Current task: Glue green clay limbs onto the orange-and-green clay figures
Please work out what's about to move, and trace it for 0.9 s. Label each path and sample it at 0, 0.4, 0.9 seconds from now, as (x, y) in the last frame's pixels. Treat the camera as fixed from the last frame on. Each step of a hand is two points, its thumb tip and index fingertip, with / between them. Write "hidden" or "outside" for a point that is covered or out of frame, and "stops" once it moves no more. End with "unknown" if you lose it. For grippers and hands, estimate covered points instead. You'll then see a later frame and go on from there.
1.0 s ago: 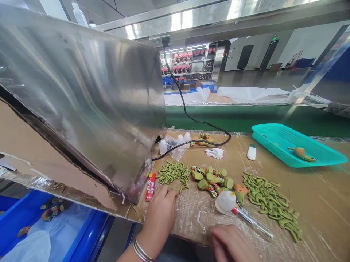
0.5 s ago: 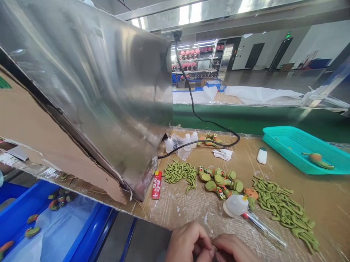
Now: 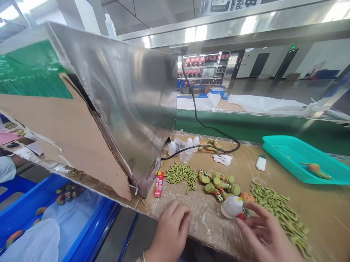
translucent glue bottle with yellow nozzle: (232, 207) (230, 218) (226, 225)
left hand: (185, 216)/(193, 217) (189, 217)/(194, 215) (212, 196)/(213, 188)

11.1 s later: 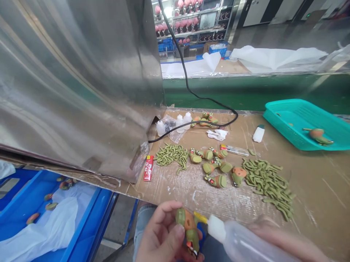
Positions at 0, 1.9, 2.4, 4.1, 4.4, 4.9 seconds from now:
translucent glue bottle with yellow nozzle: hidden (238, 210) (242, 186) stops
orange-and-green clay figure: (188, 229) (184, 223) (166, 216) (182, 241) (215, 235) (253, 227)
left hand: (184, 226)/(181, 206) (182, 223)/(176, 205) (164, 212)/(161, 200) (183, 245)/(176, 222) unknown

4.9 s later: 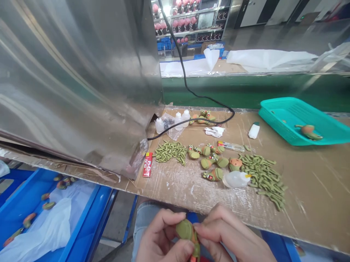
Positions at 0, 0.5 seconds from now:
orange-and-green clay figure: (247, 216) (275, 210)

